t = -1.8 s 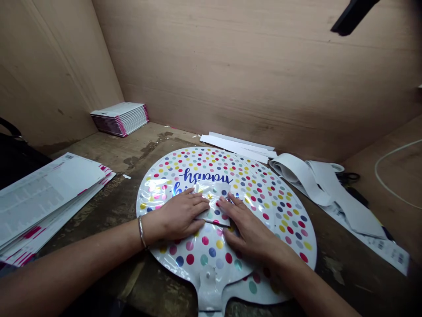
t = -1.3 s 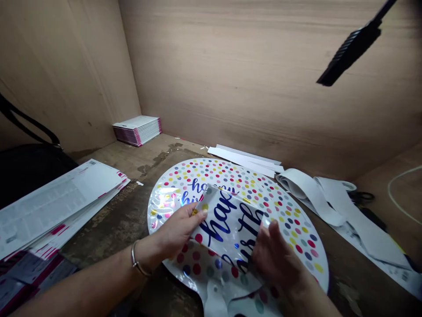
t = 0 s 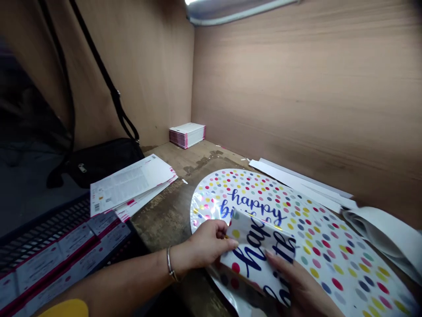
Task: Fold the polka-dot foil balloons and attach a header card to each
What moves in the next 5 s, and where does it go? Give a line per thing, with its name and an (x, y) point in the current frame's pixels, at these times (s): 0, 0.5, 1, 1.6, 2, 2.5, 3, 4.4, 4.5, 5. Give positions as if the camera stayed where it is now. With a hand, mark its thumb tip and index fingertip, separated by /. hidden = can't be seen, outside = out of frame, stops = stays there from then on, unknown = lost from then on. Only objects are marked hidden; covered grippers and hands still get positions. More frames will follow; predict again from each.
polka-dot happy birthday foil balloon: (260, 254) hidden hidden (274, 254) (343, 269) (309, 280) (285, 272) hidden hidden hidden
white printed header card sleeve: (131, 183) (135, 179) (248, 246) (239, 245) (251, 246) (248, 246) (251, 252) (260, 244) stops
left hand: (240, 239)/(235, 233) (140, 184)/(139, 190) (250, 277)/(261, 259) (245, 284)/(256, 221) (247, 279)/(263, 223) (244, 277)/(260, 223) (244, 287)/(263, 228) (246, 262)/(256, 252) (246, 265)/(256, 250) (245, 264)/(255, 247)

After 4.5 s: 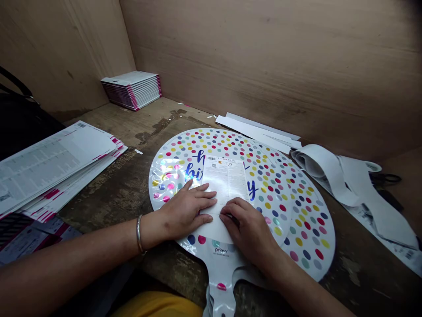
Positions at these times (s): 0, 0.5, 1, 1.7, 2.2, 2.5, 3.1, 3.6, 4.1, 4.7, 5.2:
right hand: (224, 214)/(220, 216) (224, 215)/(217, 217) (226, 214)/(219, 212) (222, 217)/(216, 218) (217, 212)/(214, 215) (218, 212)/(215, 216) (236, 206)/(234, 210) (219, 214)/(214, 215) (226, 213)/(222, 217) (230, 211)/(228, 214) (218, 211)/(215, 215)

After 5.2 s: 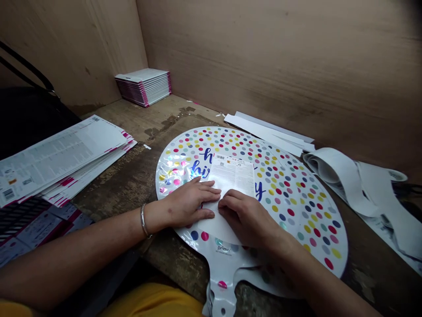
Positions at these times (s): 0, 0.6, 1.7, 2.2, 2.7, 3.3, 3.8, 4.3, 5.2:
white printed header card sleeve: (231, 194) (231, 197) (225, 195) (225, 194) (238, 205) (231, 200) (231, 200) (231, 195) (230, 190)
left hand: (213, 215)/(224, 198) (213, 216)/(223, 198) (217, 219)/(222, 200) (215, 218)/(221, 199) (213, 242)/(228, 206) (213, 244)/(223, 202) (216, 242)/(222, 201) (217, 239)/(224, 218) (211, 209)/(215, 182)
right hand: (222, 209)/(220, 213) (252, 206)/(252, 211) (238, 211)/(235, 212) (254, 218)/(257, 228) (276, 258)/(278, 229) (240, 246)/(235, 229) (250, 251)/(247, 210) (247, 240)/(238, 230) (237, 212)/(249, 212)

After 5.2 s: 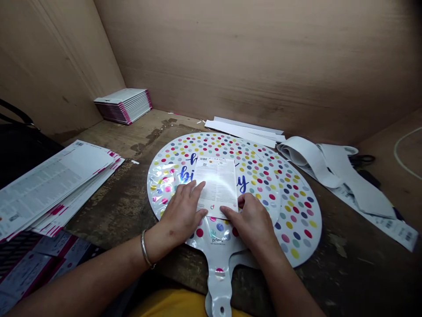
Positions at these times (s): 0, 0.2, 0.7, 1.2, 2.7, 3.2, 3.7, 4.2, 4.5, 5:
white printed header card sleeve: (216, 188) (217, 183) (226, 188) (225, 190) (122, 90) (119, 93) stops
left hand: (203, 208)/(203, 183) (204, 209)/(198, 175) (225, 208)/(223, 197) (227, 212)/(223, 200) (120, 102)/(115, 98) (185, 171)/(186, 172) (197, 232)/(196, 235) (204, 231)/(207, 232) (211, 225)/(203, 225) (215, 189)/(207, 200)
right hand: (226, 205)/(236, 204) (229, 201)/(232, 199) (252, 223)/(248, 203) (252, 227)/(251, 210) unknown

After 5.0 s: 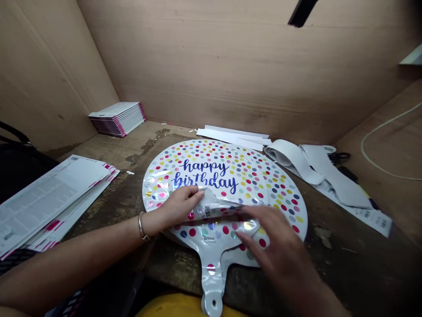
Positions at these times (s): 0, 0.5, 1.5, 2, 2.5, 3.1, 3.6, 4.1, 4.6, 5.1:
polka-dot happy birthday foil balloon: (205, 181) (204, 170) (256, 129) (298, 95) (197, 194) (218, 185) (215, 183) (214, 185) (210, 189) (210, 182)
left hand: (206, 193)/(200, 204) (185, 230)/(193, 219) (202, 198)/(196, 170) (200, 181)/(190, 155) (153, 198)/(150, 176) (159, 200)/(173, 196) (154, 189)/(163, 185) (151, 207)/(162, 184) (154, 203)/(170, 202) (168, 169)/(162, 175)
right hand: (238, 234)/(237, 210) (234, 178)/(226, 184) unknown

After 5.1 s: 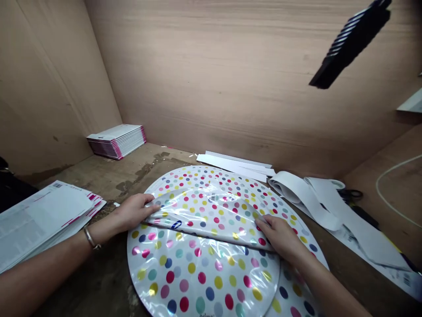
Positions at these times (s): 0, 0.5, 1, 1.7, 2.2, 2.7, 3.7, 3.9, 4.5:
polka-dot happy birthday foil balloon: (210, 216) (207, 219) (210, 217) (208, 213) (208, 215) (212, 213) (219, 257) (208, 269) (207, 233)
left hand: (162, 203)/(154, 210) (154, 212)/(146, 219) (153, 208)/(148, 213) (219, 281)/(223, 241) (218, 280)/(220, 241) (128, 242)/(125, 214) (181, 256)/(193, 247) (168, 278)/(182, 263) (163, 237)/(166, 243)
right hand: (255, 218)/(264, 231) (262, 226)/(263, 237) (265, 221)/(267, 230) (256, 228)/(257, 221) (284, 257)/(285, 232) (242, 260)/(235, 236) outside/(237, 269) (263, 292)/(241, 264) (246, 239)/(243, 248)

